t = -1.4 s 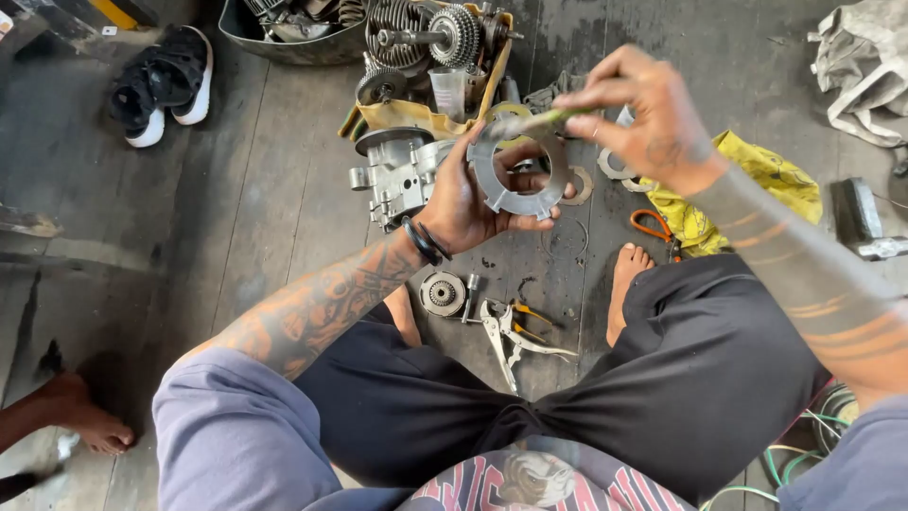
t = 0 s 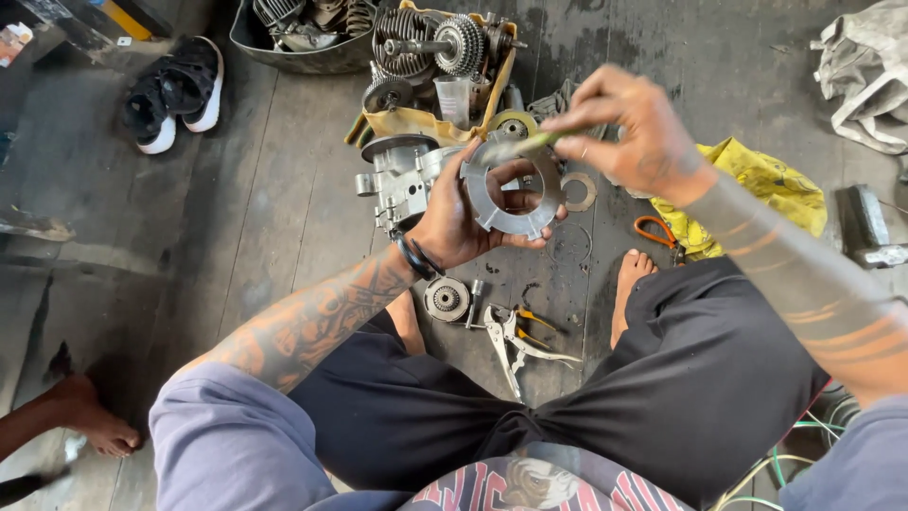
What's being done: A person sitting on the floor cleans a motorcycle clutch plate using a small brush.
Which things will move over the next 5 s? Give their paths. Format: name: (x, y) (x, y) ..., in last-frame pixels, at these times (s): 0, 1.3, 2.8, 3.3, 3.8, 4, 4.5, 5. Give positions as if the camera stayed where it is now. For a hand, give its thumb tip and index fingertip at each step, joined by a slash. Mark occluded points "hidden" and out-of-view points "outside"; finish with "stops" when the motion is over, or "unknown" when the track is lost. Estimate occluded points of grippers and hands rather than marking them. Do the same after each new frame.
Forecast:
grey metal clutch plate: (512, 186) (516, 192) (516, 198) (516, 199) (519, 202) (519, 202) stops
green and white toothbrush: (548, 139) (550, 159) (543, 160) (574, 126) (564, 145) (547, 170) (560, 144) (552, 154)
left hand: (476, 137)/(545, 166) (477, 144)/(550, 164) (481, 147)/(544, 177) (483, 151)/(554, 183) (483, 154)/(558, 183) (480, 151)/(548, 178) (481, 154)/(552, 185) (486, 159)/(549, 194)
right hand: (563, 147)/(547, 127) (559, 168)/(545, 149) (558, 164)/(542, 148) (583, 138)/(572, 120) (573, 154)/(561, 137) (564, 179)/(547, 159) (569, 151)/(560, 139) (560, 160)/(549, 152)

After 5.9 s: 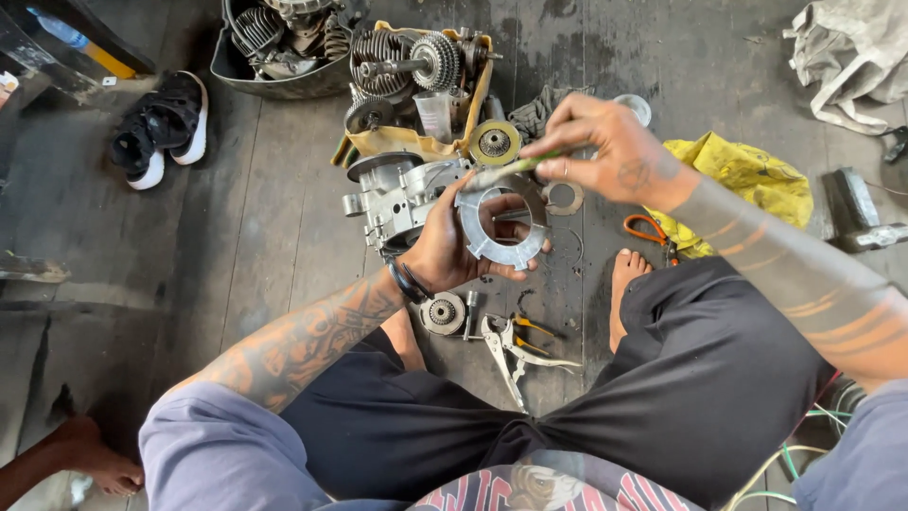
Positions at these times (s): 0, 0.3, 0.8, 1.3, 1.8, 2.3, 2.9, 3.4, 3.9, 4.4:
grey metal clutch plate: (502, 216) (502, 216) (501, 218) (499, 218) (490, 205) (482, 210) (480, 208) (472, 208) stops
green and white toothbrush: (532, 162) (527, 170) (530, 191) (539, 188) (553, 207) (563, 200) (571, 173) (554, 202) (570, 171) (572, 162)
left hand: (467, 169)/(532, 199) (467, 168)/(533, 200) (465, 165)/(526, 196) (460, 164)/(523, 192) (451, 159)/(522, 188) (450, 166)/(517, 193) (441, 165)/(515, 186) (433, 166)/(509, 187) (434, 163)/(510, 187) (428, 161)/(501, 189)
right hand: (542, 165)/(528, 161) (540, 170)/(527, 168) (544, 191)/(532, 189) (555, 193)/(541, 187) (569, 208)/(553, 205) (582, 202)/(565, 197) (584, 179)/(565, 167) (570, 206)/(548, 196) (583, 178)/(566, 166) (584, 171)/(565, 157)

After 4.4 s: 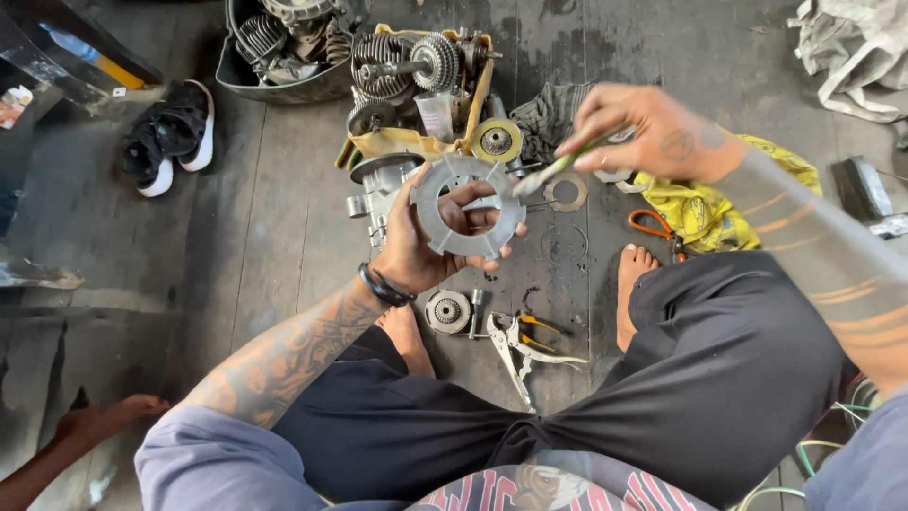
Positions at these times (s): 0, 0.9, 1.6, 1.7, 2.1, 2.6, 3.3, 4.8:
grey metal clutch plate: (467, 206) (465, 203) (473, 204) (471, 207) (471, 209) (475, 216) (491, 232) (496, 236)
green and white toothbrush: (570, 159) (565, 153) (553, 184) (540, 208) (563, 158) (548, 187) (562, 147) (547, 176)
left hand: (424, 163)/(499, 189) (418, 162)/(508, 190) (429, 164)/(512, 189) (429, 166)/(516, 192) (428, 166)/(512, 195) (430, 166)/(511, 207) (453, 183)/(535, 227) (460, 186)/(535, 227)
right hand: (582, 168)/(563, 154) (579, 163)/(562, 148) (568, 187)/(550, 175) (556, 210)/(535, 202) (576, 168)/(557, 153) (561, 188)/(547, 184) (577, 157)/(559, 138) (565, 182)/(544, 166)

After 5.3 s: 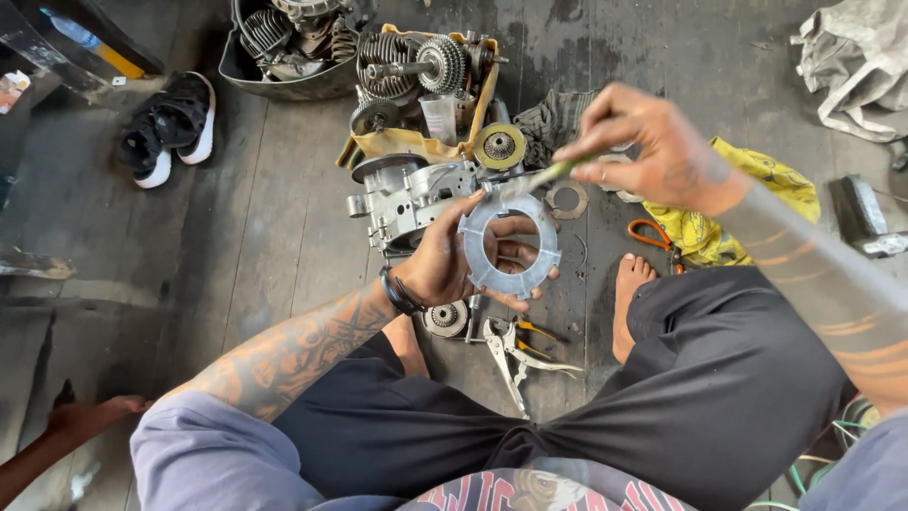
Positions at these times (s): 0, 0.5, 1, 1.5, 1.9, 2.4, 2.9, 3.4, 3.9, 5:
grey metal clutch plate: (509, 243) (508, 241) (510, 241) (509, 239) (510, 239) (507, 239) (505, 238) (503, 236) (502, 235) (474, 205)
green and white toothbrush: (556, 170) (566, 158) (552, 174) (530, 218) (529, 202) (530, 220) (542, 177) (521, 246) (525, 240) (543, 221)
left hand: (475, 191)/(547, 233) (474, 189)/(544, 231) (475, 189)/(540, 221) (473, 189)/(535, 221) (476, 183)/(537, 222) (475, 184)/(534, 217) (472, 182)/(536, 216) (469, 183)/(529, 213) (469, 182)/(529, 211) (425, 157)/(506, 182)
right hand: (580, 174)/(561, 159) (579, 167)/(562, 150) (566, 176)/(553, 169) (546, 220)/(533, 212) (544, 204)/(531, 195) (544, 227)/(531, 219) (552, 185)/(539, 172) (536, 245)/(521, 246) (539, 241)/(524, 241) (556, 221)/(541, 221)

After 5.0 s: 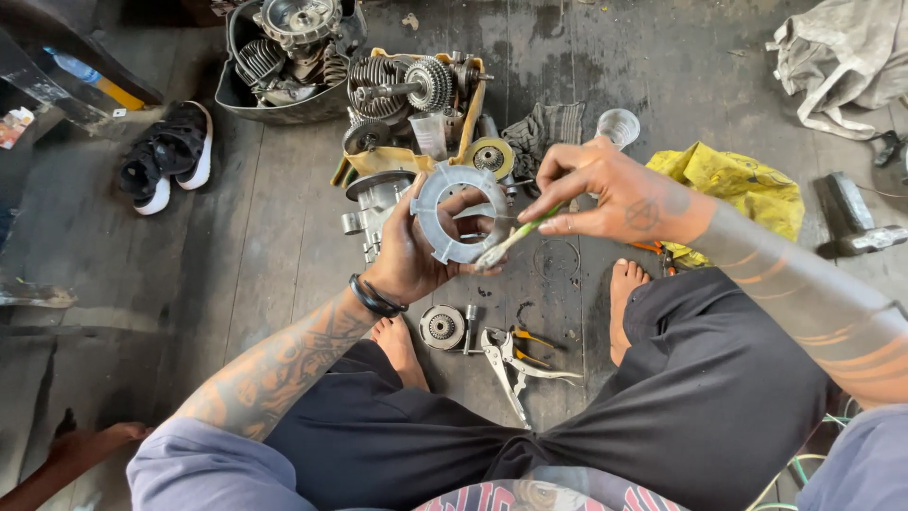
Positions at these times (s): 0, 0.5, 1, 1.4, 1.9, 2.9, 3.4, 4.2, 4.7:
grey metal clutch plate: (463, 214) (470, 217) (470, 217) (468, 216) (464, 216) (458, 221) (461, 224) (465, 228) (466, 238)
green and white toothbrush: (529, 227) (532, 201) (540, 220) (543, 206) (539, 216) (544, 207) (551, 192) (552, 185) (542, 205)
left hand: (412, 170)/(493, 191) (423, 171)/(497, 197) (430, 176)/(493, 201) (425, 172)/(493, 199) (419, 173)/(490, 199) (411, 175)/(493, 206) (412, 177)/(489, 214) (425, 183)/(502, 213) (426, 186)/(498, 229)
right hand: (542, 227)/(528, 227) (547, 203)/(535, 201) (552, 224)/(543, 219) (554, 206)/(545, 206) (550, 218)/(539, 213) (557, 206)/(542, 200) (563, 193)/(551, 189) (568, 192)/(548, 179) (559, 212)/(539, 200)

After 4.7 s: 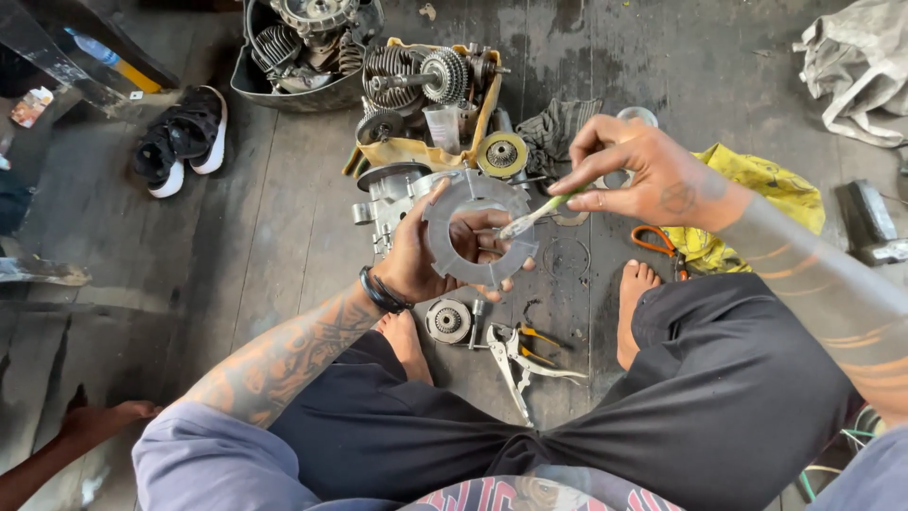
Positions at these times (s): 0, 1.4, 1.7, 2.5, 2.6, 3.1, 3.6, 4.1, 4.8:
grey metal clutch plate: (480, 231) (504, 247) (516, 253) (533, 369) (534, 378) (559, 385) (538, 324) (542, 330) (536, 333)
green and white toothbrush: (558, 200) (554, 166) (600, 117) (638, 96) (635, 97) (621, 104) (565, 188) (546, 282) (547, 251)
left hand: (440, 178)/(512, 223) (465, 194)/(540, 238) (486, 206)/(545, 240) (502, 352)/(551, 326) (495, 371)/(550, 330) (519, 401)/(565, 327) (489, 351)/(538, 270) (484, 324)/(550, 298) (473, 314)/(550, 302)
right hand: (575, 208)/(555, 195) (573, 175)/(551, 158) (606, 138)/(592, 121) (652, 108)/(651, 96) (650, 100)/(656, 99) (630, 121)/(625, 113) (582, 199)/(564, 188) (553, 295)/(534, 280) (551, 261)/(542, 251)

